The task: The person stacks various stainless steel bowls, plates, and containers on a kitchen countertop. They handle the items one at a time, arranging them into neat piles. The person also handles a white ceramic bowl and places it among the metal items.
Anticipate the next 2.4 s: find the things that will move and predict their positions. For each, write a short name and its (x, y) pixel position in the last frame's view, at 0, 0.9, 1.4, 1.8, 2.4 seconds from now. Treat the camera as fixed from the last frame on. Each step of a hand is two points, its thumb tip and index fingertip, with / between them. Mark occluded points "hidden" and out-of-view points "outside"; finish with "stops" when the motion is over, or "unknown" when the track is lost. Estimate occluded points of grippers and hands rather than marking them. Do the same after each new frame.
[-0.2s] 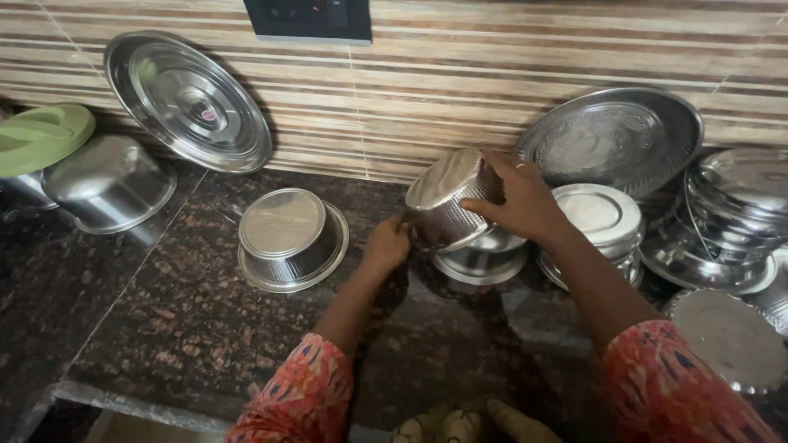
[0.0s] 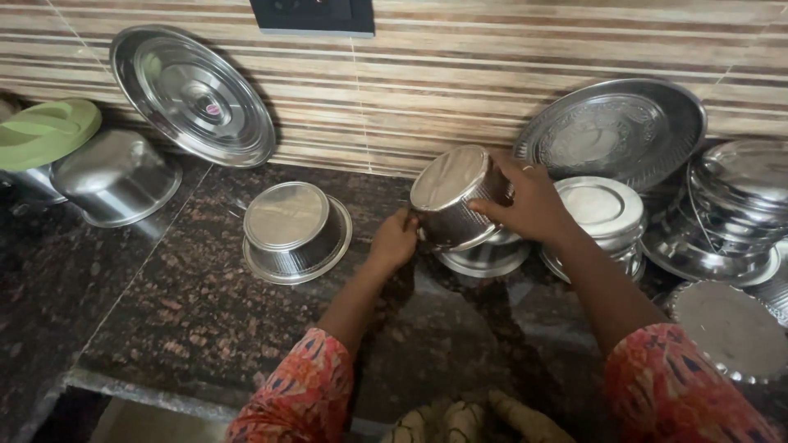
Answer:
ribbed stainless steel bowl: (462, 197) (442, 202) stops
wide-rimmed ribbed steel bowl: (294, 231) (293, 233) (351, 313) (392, 306) (480, 285)
left hand: (414, 217)/(416, 210) (287, 224)/(238, 204) (320, 298)/(299, 274) (298, 267)/(347, 250) (396, 217)/(449, 230)
right hand: (471, 208)/(490, 152) (427, 280)/(433, 241) (396, 330)/(398, 292) (463, 348)/(455, 293) (567, 350)/(548, 331)

